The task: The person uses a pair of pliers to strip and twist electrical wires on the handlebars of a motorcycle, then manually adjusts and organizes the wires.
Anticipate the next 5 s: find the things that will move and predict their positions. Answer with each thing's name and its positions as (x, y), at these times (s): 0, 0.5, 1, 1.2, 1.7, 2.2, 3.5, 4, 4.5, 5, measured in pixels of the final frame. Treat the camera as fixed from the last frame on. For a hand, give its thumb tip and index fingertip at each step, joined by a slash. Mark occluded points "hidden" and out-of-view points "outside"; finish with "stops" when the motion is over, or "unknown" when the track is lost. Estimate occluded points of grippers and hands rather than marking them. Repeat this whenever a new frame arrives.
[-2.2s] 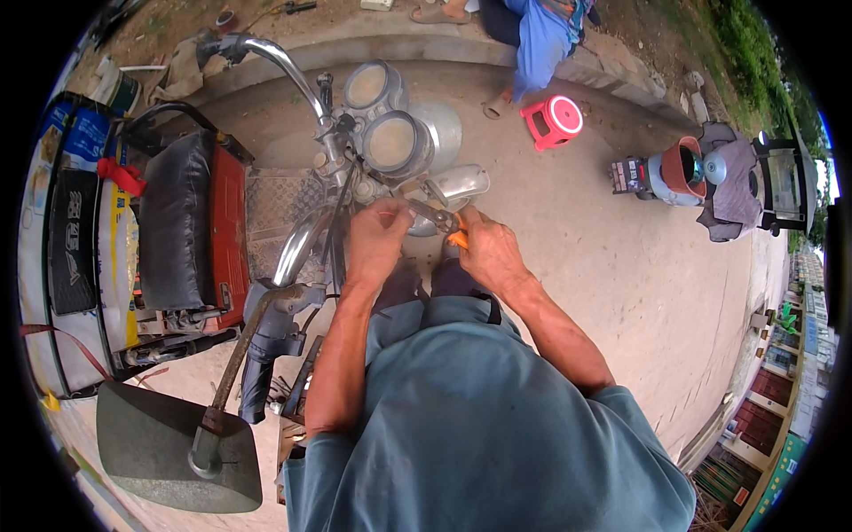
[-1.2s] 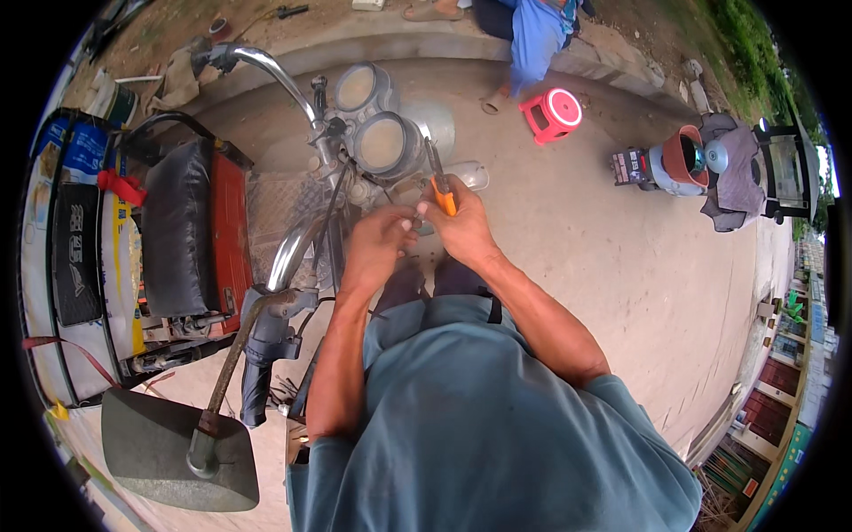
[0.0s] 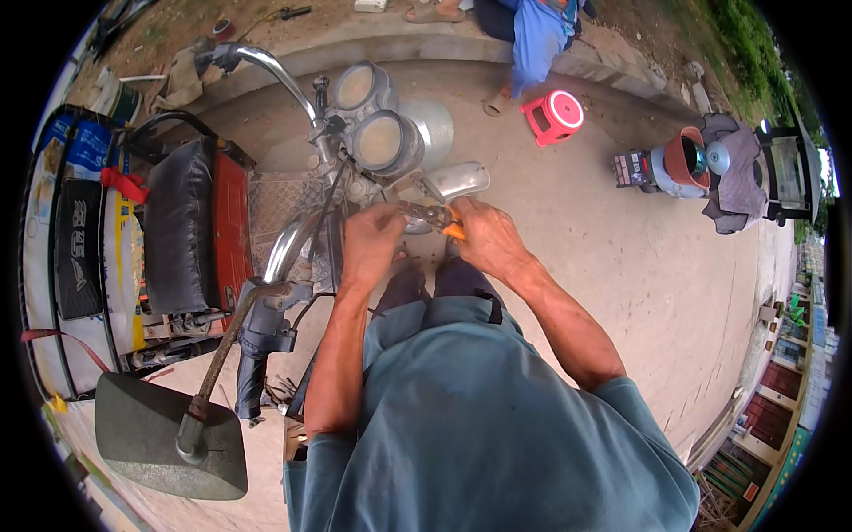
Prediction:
orange-handled wire stripping pliers: (443, 218) (443, 217) (574, 150) (528, 172) (436, 184) (433, 182) (448, 167) (450, 179) (464, 189) (449, 189)
thin black electrical cable: (394, 206) (399, 204) (384, 217) (386, 196) (390, 203) (389, 202) (415, 191) (404, 204) (422, 205) (406, 207)
left hand: (405, 216)/(409, 218) (406, 216)/(410, 217) (380, 224)/(384, 223) (389, 209)/(393, 206) (392, 213)/(390, 209) (392, 214)/(394, 209) (416, 205)/(413, 193) (412, 225)/(408, 218) (376, 159)/(365, 135) (341, 125)/(342, 121)
right hand: (465, 232)/(458, 214) (460, 232)/(463, 212) (550, 155)/(553, 159) (503, 192)/(509, 178) (405, 218)/(412, 190) (404, 211)/(408, 192) (426, 188)/(429, 171) (424, 211)/(431, 192) (431, 217)/(436, 203) (423, 218)/(427, 204)

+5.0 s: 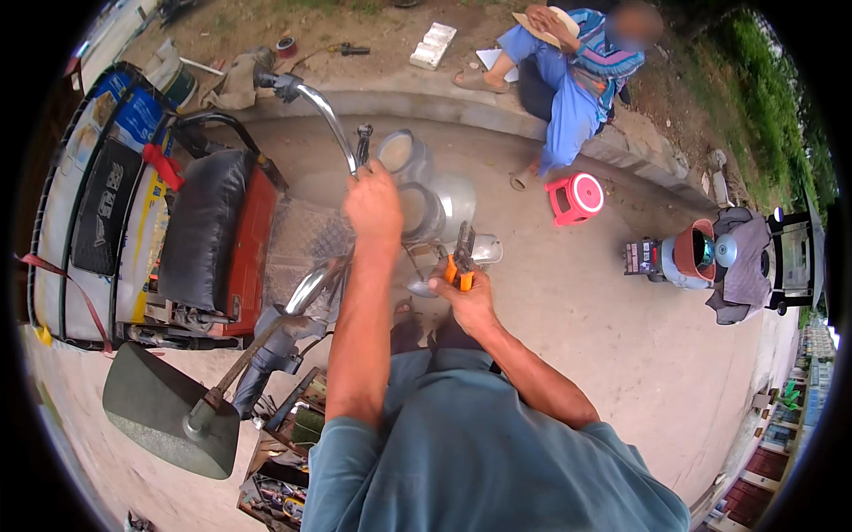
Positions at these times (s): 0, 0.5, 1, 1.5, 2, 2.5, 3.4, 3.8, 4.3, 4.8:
orange-handled wire stripping pliers: (461, 262) (467, 254) (467, 253) (473, 233) (468, 229) (470, 230) (468, 249) (465, 249) (470, 243) (496, 272)
thin black electrical cable: (419, 270) (424, 266) (430, 265) (443, 256) (431, 247) (441, 249) (414, 268) (419, 271) (397, 273) hidden
left hand: (377, 182)/(378, 179) (411, 269)/(412, 251) (427, 272)/(429, 262) (435, 267)/(436, 257) (433, 259)/(432, 249) (434, 260)/(434, 250) (404, 280)/(409, 278) (421, 281)/(409, 271) (395, 283)/(392, 277) (403, 320)/(385, 306)
right hand: (433, 283)/(439, 271) (437, 275)/(444, 261) (439, 273)/(448, 262) (448, 257)/(456, 241) (445, 253)/(454, 237) (447, 255)/(453, 239) (444, 270)/(446, 256) (445, 271)/(444, 257) (453, 266)/(451, 256) (487, 294)/(481, 278)

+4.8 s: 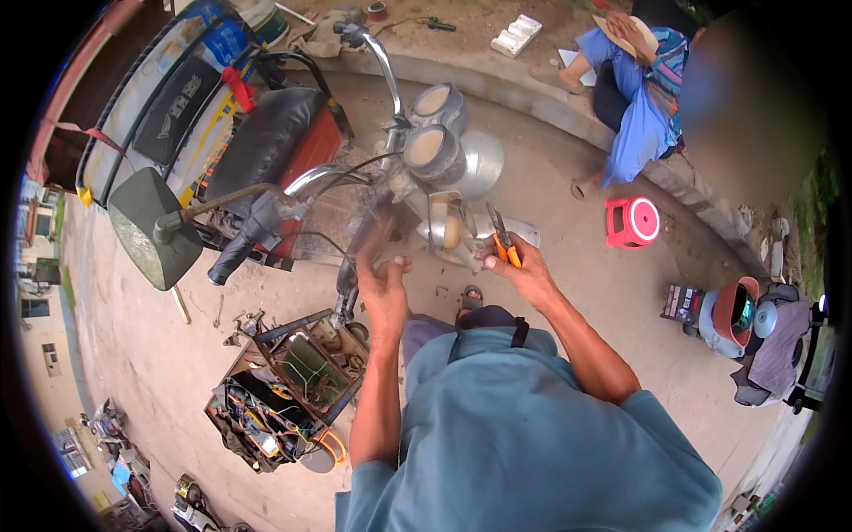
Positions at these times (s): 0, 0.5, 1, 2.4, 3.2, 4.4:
orange-handled wire stripping pliers: (503, 241) (366, 329) (282, 417) (276, 423) stops
black throttle grip with cable: hidden (235, 450) (235, 450) (197, 452) (318, 368) (409, 119)
left hand: (396, 259)/(385, 241) (368, 323)/(379, 310) (269, 418)/(270, 417) (194, 450)/(183, 448) (328, 393)/(295, 337) (397, 175)/(401, 139)
right hand: (487, 259)/(489, 244) (390, 356)/(357, 306) (369, 319)/(354, 281) (336, 344)/(324, 316) (385, 308)/(394, 274) (467, 191)/(453, 189)

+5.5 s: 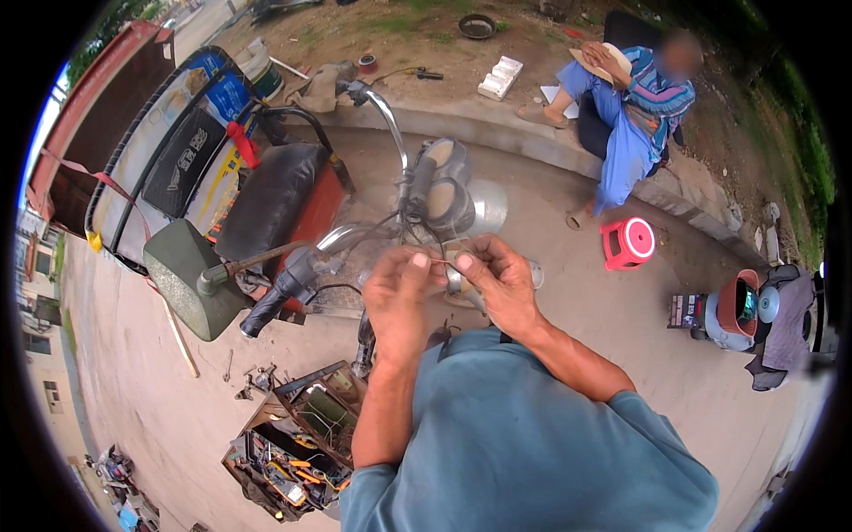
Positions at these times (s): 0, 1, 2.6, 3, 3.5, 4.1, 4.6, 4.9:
left hand: (420, 257)/(423, 257) (387, 262)/(394, 259) (448, 306)/(450, 303) (439, 301)/(442, 302) (410, 275)/(394, 284) (396, 265)/(398, 267) (393, 304)/(390, 302) (390, 326)/(387, 326)
right hand: (459, 259)/(460, 257) (466, 266)/(467, 266) (469, 292)/(467, 286) (471, 282)/(475, 277) (469, 269)/(470, 268) stops

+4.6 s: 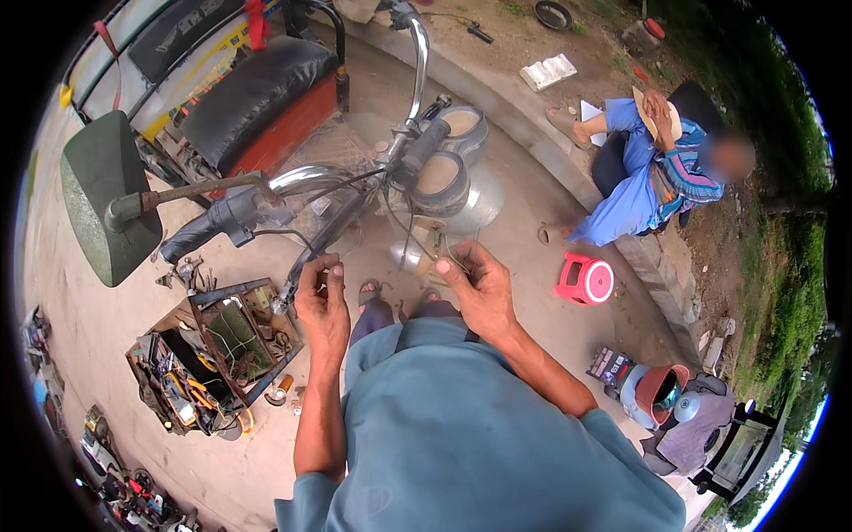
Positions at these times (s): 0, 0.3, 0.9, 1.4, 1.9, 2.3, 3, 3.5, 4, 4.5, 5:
black throttle grip with cable: (421, 150) (419, 151) (427, 148) (434, 148) (434, 150) (433, 148) (424, 148) (415, 148) (421, 149) (422, 153) (439, 153)
thin black electrical cable: hidden hidden hidden (383, 233) (384, 226) (390, 223) (394, 219) (383, 226) (397, 212) (399, 219) (418, 206)
left hand: (338, 264)/(336, 259) (327, 283)/(323, 278) (398, 288)/(391, 267) (371, 253)/(369, 250) (377, 243)/(377, 240) (381, 238)/(383, 235) (390, 223)/(390, 216) (383, 242)/(381, 241) (389, 221)/(386, 202) (406, 228)/(402, 225) (423, 217)/(413, 214)
right hand: (441, 263)/(443, 260) (433, 263)/(436, 260) (441, 257)/(443, 253) (448, 252)/(447, 244) (450, 253)/(449, 243) (419, 249)/(430, 240) (409, 233)/(410, 224) (409, 227)/(414, 228) (404, 224)/(411, 219) (413, 231)/(417, 228) (447, 215)/(449, 216)

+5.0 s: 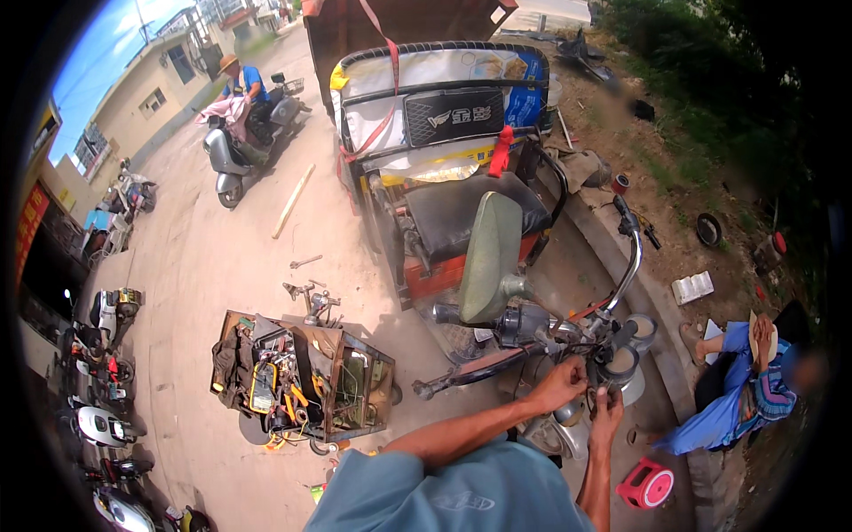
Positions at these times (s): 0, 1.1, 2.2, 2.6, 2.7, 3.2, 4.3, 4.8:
thin black electrical cable: (587, 374) (590, 384) (580, 393) (576, 387) stops
left hand: (587, 383)/(581, 379) (591, 389)/(590, 383) (575, 399)/(579, 387) (571, 393)/(576, 385) (572, 393)/(576, 386) (573, 393)/(576, 389) (563, 391)/(570, 378) (561, 391)/(571, 388)
right hand: (603, 388)/(601, 389) (620, 402)/(616, 399) (570, 410)/(575, 406) (598, 401)/(584, 401) (603, 402)/(583, 403) (584, 400)/(581, 397) (574, 397)/(574, 395) (572, 397)/(570, 396)

